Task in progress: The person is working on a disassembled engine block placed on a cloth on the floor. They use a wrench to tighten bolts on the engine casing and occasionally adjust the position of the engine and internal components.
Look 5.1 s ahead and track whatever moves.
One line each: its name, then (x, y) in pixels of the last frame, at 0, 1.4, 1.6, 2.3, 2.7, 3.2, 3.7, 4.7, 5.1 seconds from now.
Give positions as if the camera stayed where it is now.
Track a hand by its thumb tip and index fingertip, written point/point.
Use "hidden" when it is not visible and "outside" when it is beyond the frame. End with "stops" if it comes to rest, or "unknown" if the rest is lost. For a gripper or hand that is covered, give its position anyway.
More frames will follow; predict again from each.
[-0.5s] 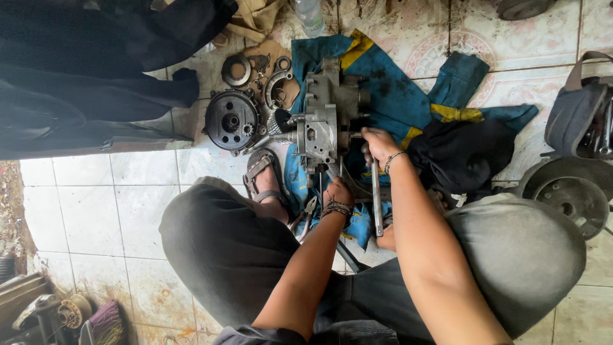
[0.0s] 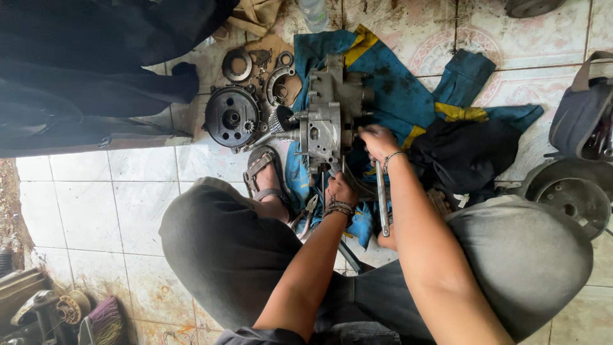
L-shaped steel socket wrench: (380, 185) (387, 178) (389, 176) (373, 186) (380, 183) (390, 180) (386, 183) (378, 181) (375, 180)
grey metal engine block: (331, 117) (331, 114) (332, 113) (329, 115) (328, 114) (333, 113) (325, 112) (331, 111) (330, 103)
left hand: (354, 182)/(342, 177) (345, 161)/(349, 168) (346, 162)/(349, 170) (347, 162)/(349, 168) (343, 159)/(346, 164) (347, 162)/(348, 165) (344, 169)/(348, 175) (350, 151)/(326, 111) (342, 150)/(335, 103)
right hand: (358, 130)/(359, 133) (343, 125)/(360, 136) (343, 123)/(361, 138) (320, 134)/(355, 133) (322, 138)/(353, 131) (362, 131)/(363, 125) (358, 131)/(356, 127) (355, 123)/(353, 120) (356, 128)/(356, 125)

